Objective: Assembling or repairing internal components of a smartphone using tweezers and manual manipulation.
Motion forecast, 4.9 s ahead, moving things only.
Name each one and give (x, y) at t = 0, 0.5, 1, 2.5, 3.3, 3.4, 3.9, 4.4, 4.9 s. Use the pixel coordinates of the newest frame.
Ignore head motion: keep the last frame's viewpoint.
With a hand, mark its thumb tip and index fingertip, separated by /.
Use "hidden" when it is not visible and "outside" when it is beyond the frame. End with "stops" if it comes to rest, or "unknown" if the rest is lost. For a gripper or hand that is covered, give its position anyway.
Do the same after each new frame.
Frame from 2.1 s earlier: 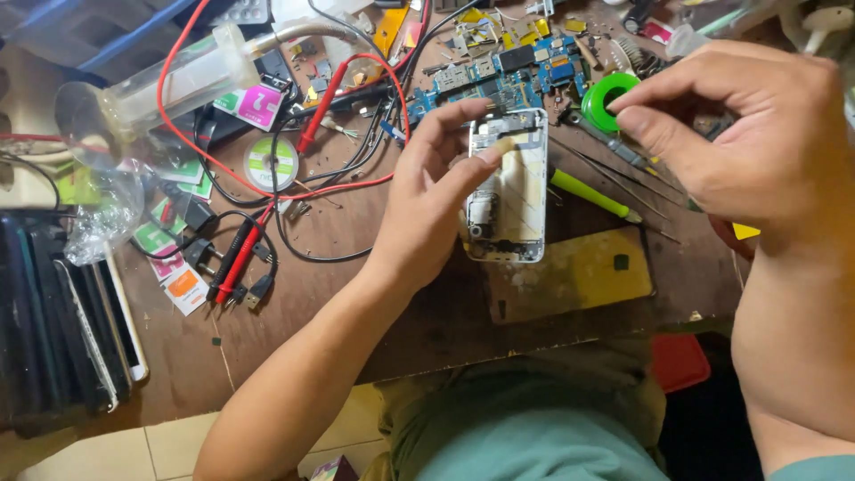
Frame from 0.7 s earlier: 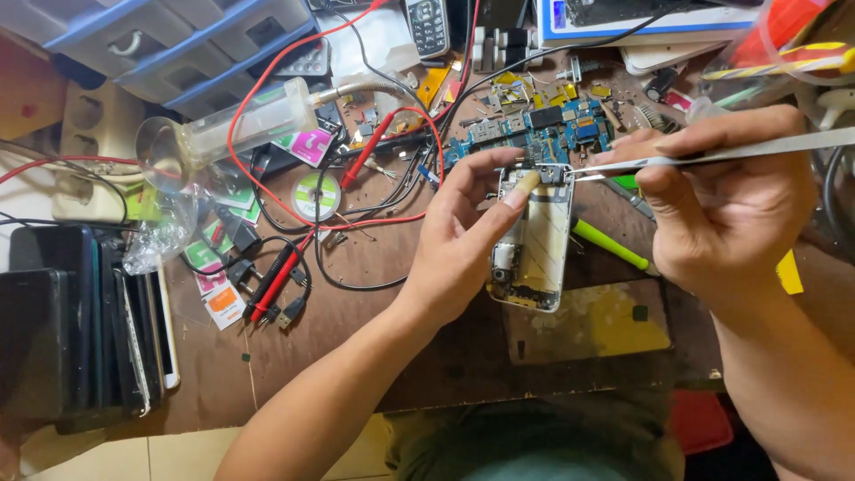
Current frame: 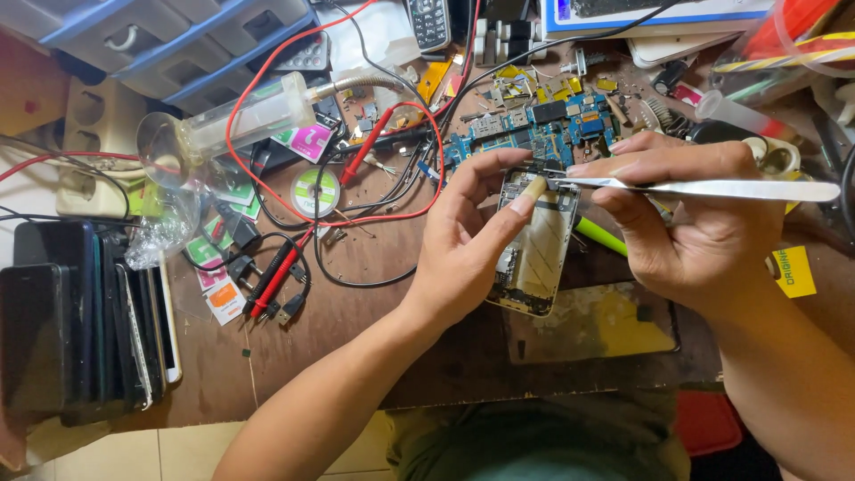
long metal tweezers: (697, 187) (701, 159) (685, 154) (675, 131) (688, 161) (689, 162) (687, 171) (688, 176) (683, 159)
left hand: (525, 199)/(523, 158) (516, 195)/(520, 156) (505, 190)/(513, 153) (522, 194)/(528, 148) (531, 205)/(529, 143) (532, 204)/(530, 142) (524, 206)/(530, 147) (517, 208)/(533, 152) (516, 210)/(535, 153)
right hand: (604, 197)/(629, 165) (614, 170)/(633, 156) (610, 172)/(645, 152) (613, 140)/(646, 128) (630, 166)/(664, 142) (627, 167)/(665, 148) (631, 176)/(658, 157) (617, 184)/(640, 164) (615, 174)/(645, 152)

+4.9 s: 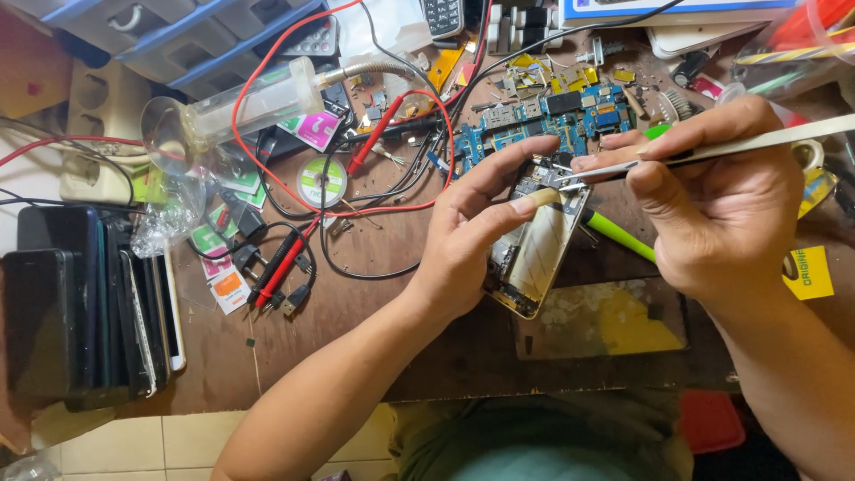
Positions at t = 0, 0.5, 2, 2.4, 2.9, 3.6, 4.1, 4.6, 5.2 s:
opened smartphone chassis: (537, 238) (536, 235) (539, 231) (537, 231) (539, 231) (538, 234) (544, 239) (549, 237) (555, 226)
long metal tweezers: (708, 152) (704, 158) (707, 162) (711, 166) (706, 170) (697, 175) (703, 130) (703, 120) (687, 117)
left hand: (529, 203)/(550, 144) (531, 201)/(545, 142) (545, 210)/(545, 137) (544, 204)/(544, 136) (543, 203)/(545, 140) (550, 206)/(548, 144) (557, 220)/(563, 152) (548, 213)/(561, 146) (538, 185)/(554, 144)
right hand: (634, 167)/(665, 145) (637, 171)/(666, 145) (636, 166)/(662, 146) (641, 167)/(670, 149) (632, 172)/(663, 149) (616, 181)/(643, 152) (630, 154)/(653, 133) (638, 138)/(659, 123) (638, 128)/(658, 114)

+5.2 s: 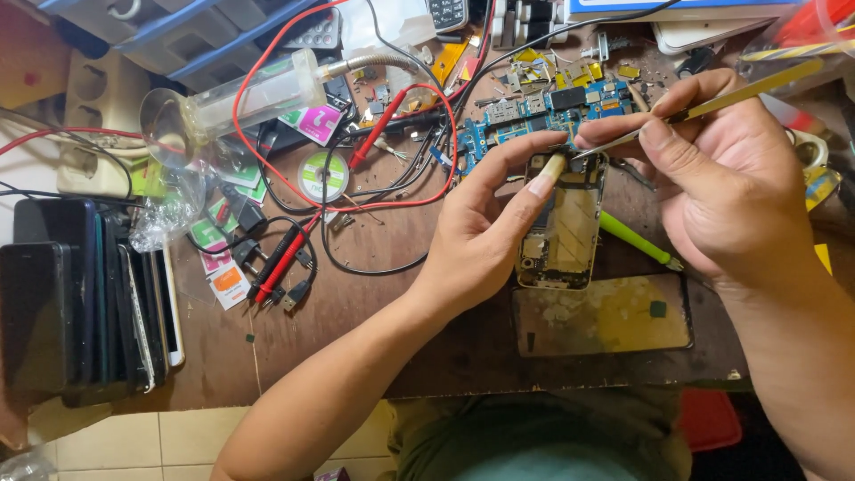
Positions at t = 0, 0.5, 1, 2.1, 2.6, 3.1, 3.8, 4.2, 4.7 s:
opened smartphone chassis: (561, 220) (565, 225) (564, 221) (546, 161) (550, 159) (545, 159) (554, 170) stops
long metal tweezers: (696, 111) (701, 110) (721, 106) (591, 198) (619, 179) (613, 200) (624, 179) (631, 180) (632, 185)
left hand: (545, 179)/(560, 138) (540, 174)/(561, 137) (532, 169)/(552, 142) (495, 172)/(494, 134) (495, 171)/(498, 134) (542, 186)/(517, 103) (556, 207)/(511, 118) stops
right hand: (646, 122)/(666, 108) (649, 120)/(672, 108) (672, 110)/(696, 94) (538, 213)/(578, 182) (551, 211)/(592, 186) (565, 201)/(581, 169) (580, 191)/(588, 166) (569, 204)/(594, 174) (572, 197)/(594, 171)

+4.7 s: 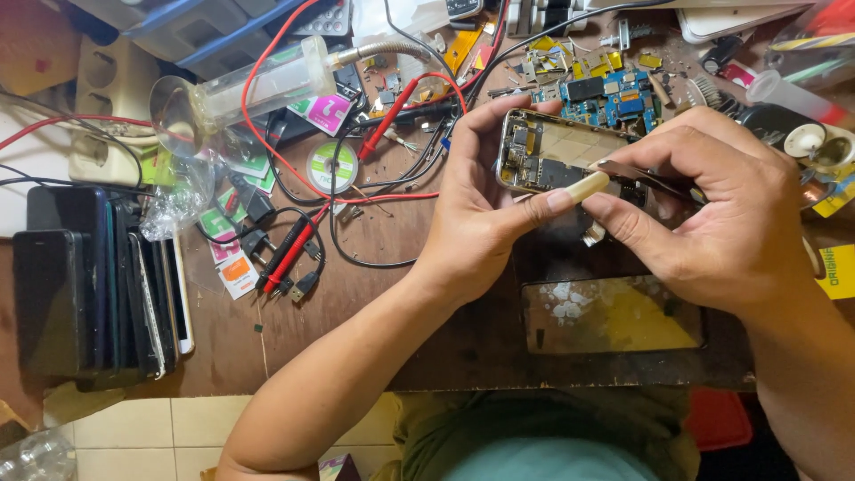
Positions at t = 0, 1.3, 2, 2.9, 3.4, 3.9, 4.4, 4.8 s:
opened smartphone chassis: (570, 159) (566, 163) (590, 152) (570, 177) (587, 215) (588, 225) (594, 233) (594, 233)
long metal tweezers: (651, 180) (646, 179) (692, 162) (664, 194) (771, 173) (765, 114) (753, 127) (747, 132)
left hand: (569, 197)/(525, 106) (575, 193)/(507, 130) (557, 178)/(531, 89) (553, 171)/(551, 85) (585, 204)/(596, 129) (588, 210)/(600, 139) (594, 218)/(614, 147) (595, 221)/(615, 151)
right hand: (587, 192)/(611, 165) (597, 178)/(602, 163) (616, 173)/(644, 143) (592, 206)/(628, 127) outside/(733, 129) (677, 146)/(731, 89) (667, 160)/(696, 127) (653, 162)/(689, 134)

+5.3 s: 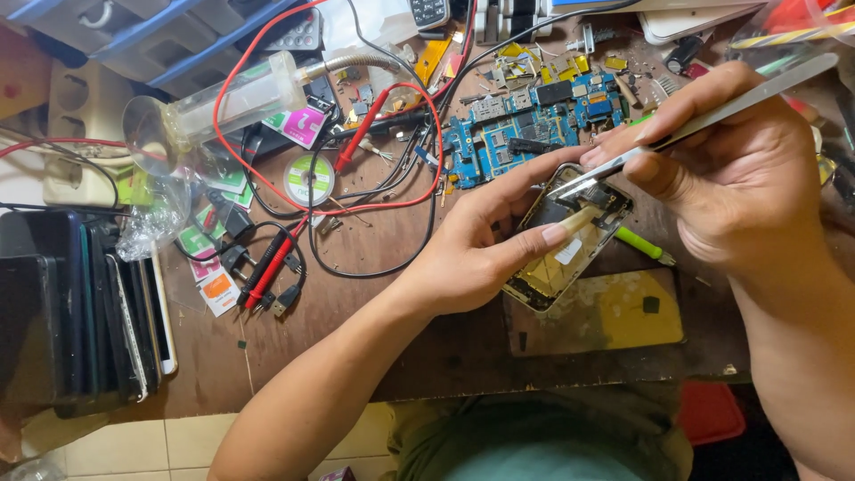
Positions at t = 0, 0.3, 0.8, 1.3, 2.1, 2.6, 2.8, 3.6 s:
opened smartphone chassis: (566, 238) (562, 230) (563, 233) (562, 236) (559, 220) (570, 215) stops
long metal tweezers: (695, 128) (708, 127) (707, 127) (699, 117) (725, 98) (662, 138) (653, 140) (672, 140)
left hand: (565, 229)/(584, 151) (557, 215)/(575, 145) (561, 218)/(579, 147) (560, 222)/(580, 153) (561, 219)/(564, 133) (574, 236)/(552, 131) (579, 255)/(558, 137) (572, 249)/(550, 130)
right hand: (626, 163)/(655, 130) (639, 152)/(671, 117) (627, 158)/(658, 127) (630, 151)/(662, 118) (702, 104)/(718, 81) (567, 178)/(643, 168) (561, 184)/(642, 173) (589, 167)/(629, 158)

